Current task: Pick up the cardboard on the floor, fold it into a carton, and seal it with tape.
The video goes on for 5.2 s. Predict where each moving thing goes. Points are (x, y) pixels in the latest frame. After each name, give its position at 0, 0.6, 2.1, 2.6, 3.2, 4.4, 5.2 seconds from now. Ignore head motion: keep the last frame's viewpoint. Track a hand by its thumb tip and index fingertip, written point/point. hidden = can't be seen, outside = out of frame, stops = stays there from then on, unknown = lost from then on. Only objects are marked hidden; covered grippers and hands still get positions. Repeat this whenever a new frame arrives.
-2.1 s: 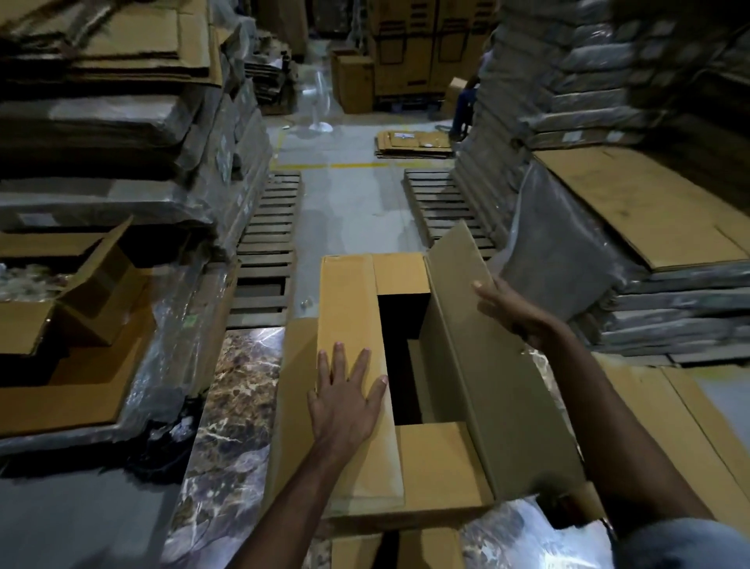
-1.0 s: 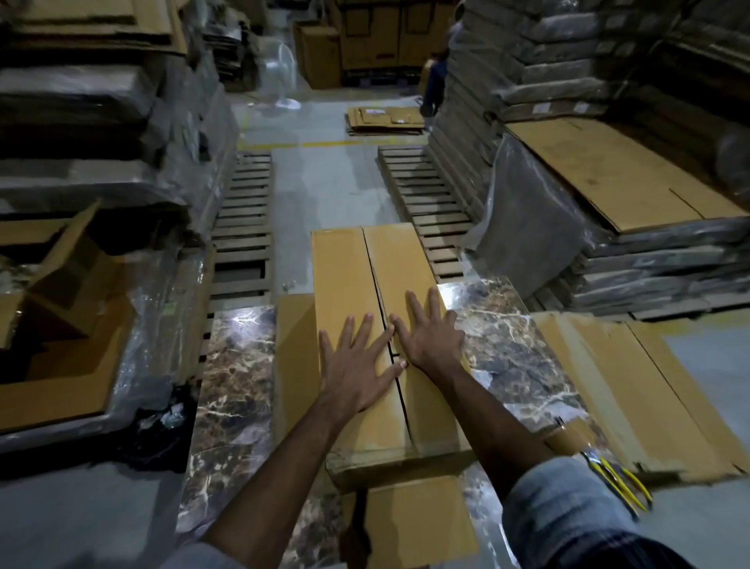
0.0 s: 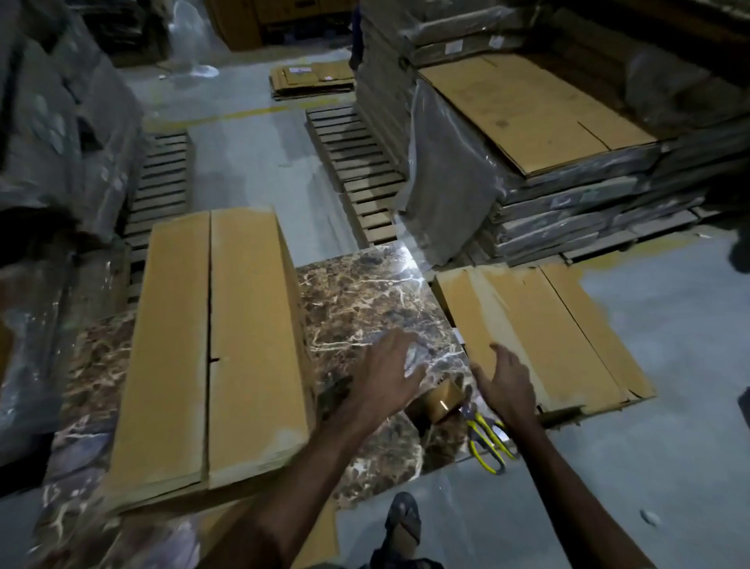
roll of brown packing tape: (436, 402) (446, 412) (336, 424) (305, 430) (200, 403) (188, 329) (196, 286)
yellow-handled scissors: (484, 434) (475, 448) (439, 382) (407, 414) (449, 423) stops
left hand: (423, 362)/(414, 334) (449, 393)/(434, 404) (331, 370)/(336, 389) (294, 373)/(301, 385) (185, 350)/(193, 358) (188, 298)/(183, 306) (186, 257)/(207, 286)
right hand: (472, 365)/(492, 350) (462, 425)/(470, 420) (428, 363)/(429, 367) (402, 400)/(408, 406) (203, 331)/(208, 301) (206, 289)/(210, 296) (204, 207)/(210, 212)

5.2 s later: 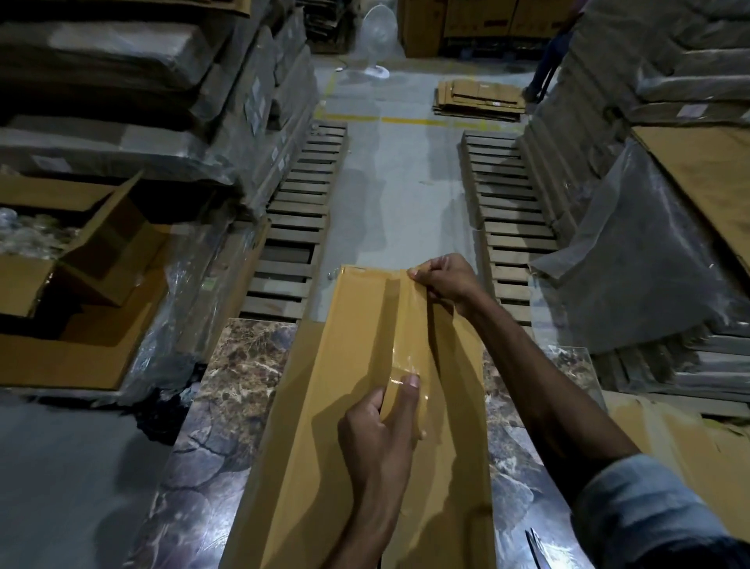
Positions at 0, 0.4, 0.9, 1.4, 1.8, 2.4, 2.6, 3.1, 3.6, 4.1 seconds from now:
roll of brown packing tape: (405, 407) (405, 404) (399, 388) (399, 387) (400, 391) (401, 397) (405, 407) (393, 461) outside outside
left hand: (411, 372)/(410, 402) (407, 375)/(419, 396) (400, 358)/(413, 386) (402, 357)/(412, 379) unknown
right hand: (410, 272)/(414, 280) (404, 253)/(408, 257) (405, 259)/(412, 265) (398, 275)/(413, 276) unknown

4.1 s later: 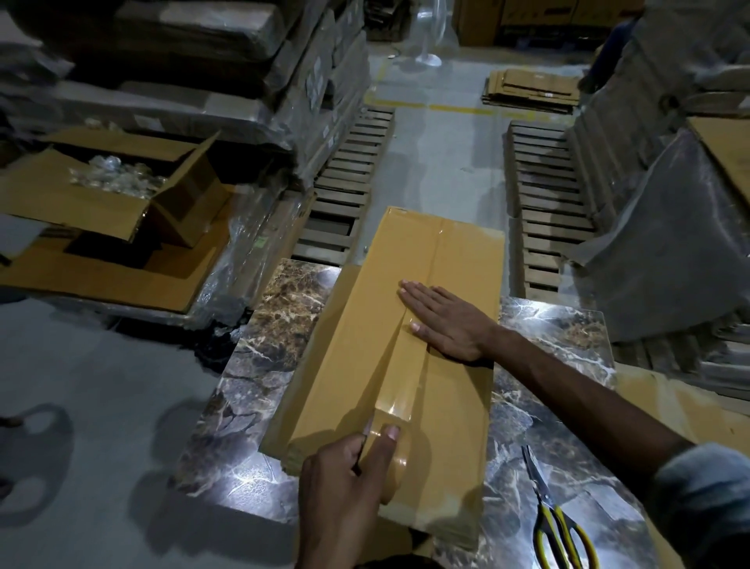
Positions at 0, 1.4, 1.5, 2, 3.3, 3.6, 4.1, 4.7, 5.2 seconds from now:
roll of brown packing tape: (388, 455) outside outside outside (388, 500) (387, 500) (384, 506) (384, 510) (384, 515)
left hand: (394, 431)/(366, 473) (322, 564)/outside outside outside (382, 468)/(393, 473) (381, 477)/(386, 469) (387, 482)/(369, 471) (393, 479)/(381, 461) (394, 474)/(381, 489)
right hand: (414, 322)/(404, 287) (374, 424)/(369, 372) (369, 441)/(363, 388) (366, 455)/(360, 399) (384, 460)/(387, 402) (380, 461)/(388, 400) (382, 465)/(388, 400) (537, 489)/(556, 472) (551, 543)/(578, 559)

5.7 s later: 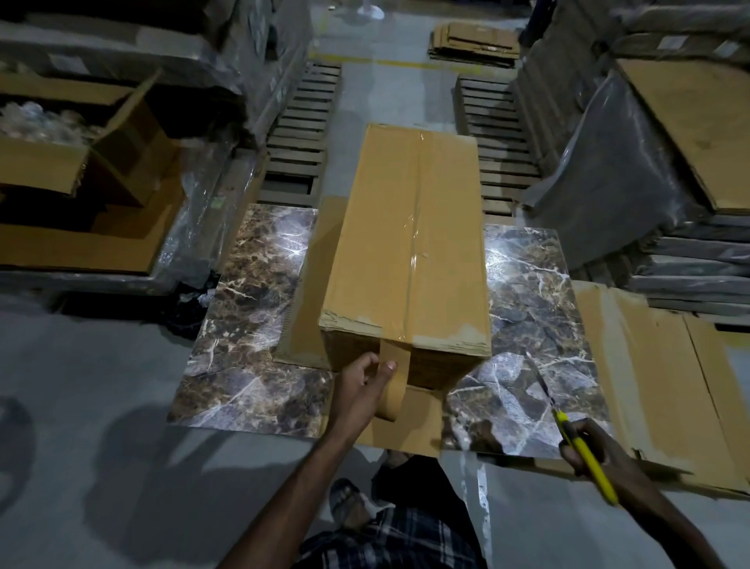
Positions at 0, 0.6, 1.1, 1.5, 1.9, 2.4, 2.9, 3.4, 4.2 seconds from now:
roll of brown packing tape: (391, 392) (391, 396) (386, 397) (382, 397) (359, 454) (361, 465) (365, 467) (373, 449) (376, 455)
yellow-handled scissors: (567, 429) (461, 410) (440, 401) (441, 397) (452, 402) (437, 428) (506, 410) (528, 427) (528, 427)
left hand: (390, 357)/(388, 371) (388, 361)/(387, 363) (391, 363)/(388, 370) (395, 364)/(389, 370) (380, 426)/(367, 430) (384, 435)/(370, 438) (382, 439)/(367, 443) (385, 413)/(375, 412) (389, 420)/(378, 423)
right hand: (548, 443)/(567, 447) (464, 408)/(477, 402) (455, 413)/(469, 391) (456, 412)/(472, 398) (449, 400)/(485, 400) (442, 430)/(457, 410) (535, 401)/(527, 393) (388, 331)/(394, 312) (382, 353)/(399, 315)

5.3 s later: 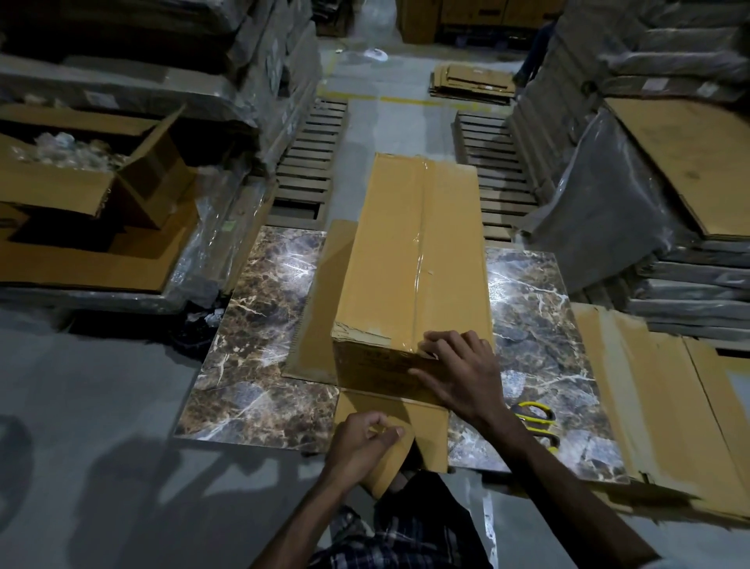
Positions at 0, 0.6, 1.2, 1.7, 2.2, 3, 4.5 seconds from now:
roll of brown packing tape: (388, 460) (384, 429) (376, 418) (321, 391) (266, 338) (271, 331) (293, 342)
left hand: (402, 427)/(392, 431) (410, 414)/(403, 402) (406, 413)/(391, 385) (365, 379)/(323, 388) (311, 333)/(266, 333) (311, 322)/(270, 324) (322, 333)/(291, 339)
right hand: (416, 364)/(430, 347) (397, 407)/(398, 404) (398, 398)/(400, 407) (457, 367)/(455, 373) (530, 362)/(522, 364) (507, 360)/(503, 360) (533, 372)/(525, 359)

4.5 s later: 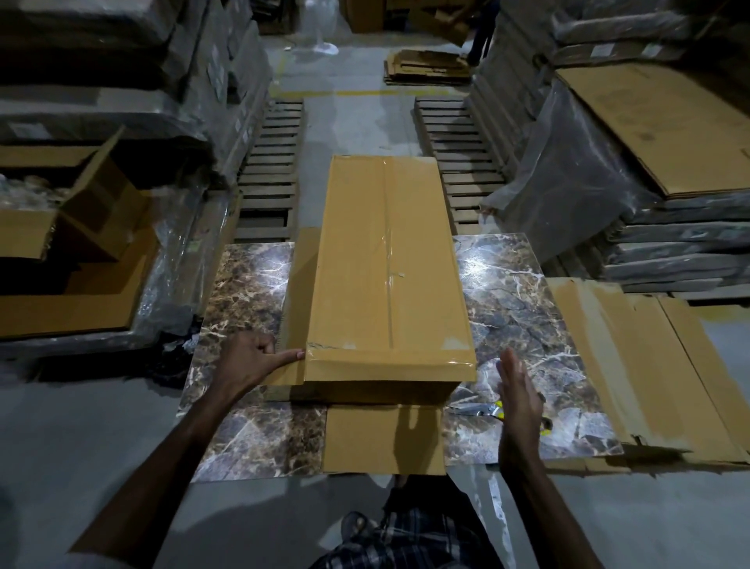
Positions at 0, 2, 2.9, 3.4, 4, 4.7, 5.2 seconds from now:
roll of brown packing tape: (267, 370) (335, 407) (335, 407) (336, 406) (333, 422) (318, 446) (305, 453)
yellow-handled scissors: (495, 411) (384, 509) (308, 449) (316, 446) (333, 459) (313, 478) (311, 487)
left hand: (297, 355)/(264, 367) (358, 388)/(330, 402) (359, 384)/(361, 389) (365, 383)/(368, 390) (359, 399)/(358, 403) (341, 428)/(332, 431) (338, 434)/(318, 391)
right hand: (515, 366)/(506, 352) (401, 565)/(436, 552) (370, 468)/(410, 483) (371, 468)/(408, 486) (376, 477)/(413, 497) (355, 509)/(383, 489) (358, 514)/(378, 494)

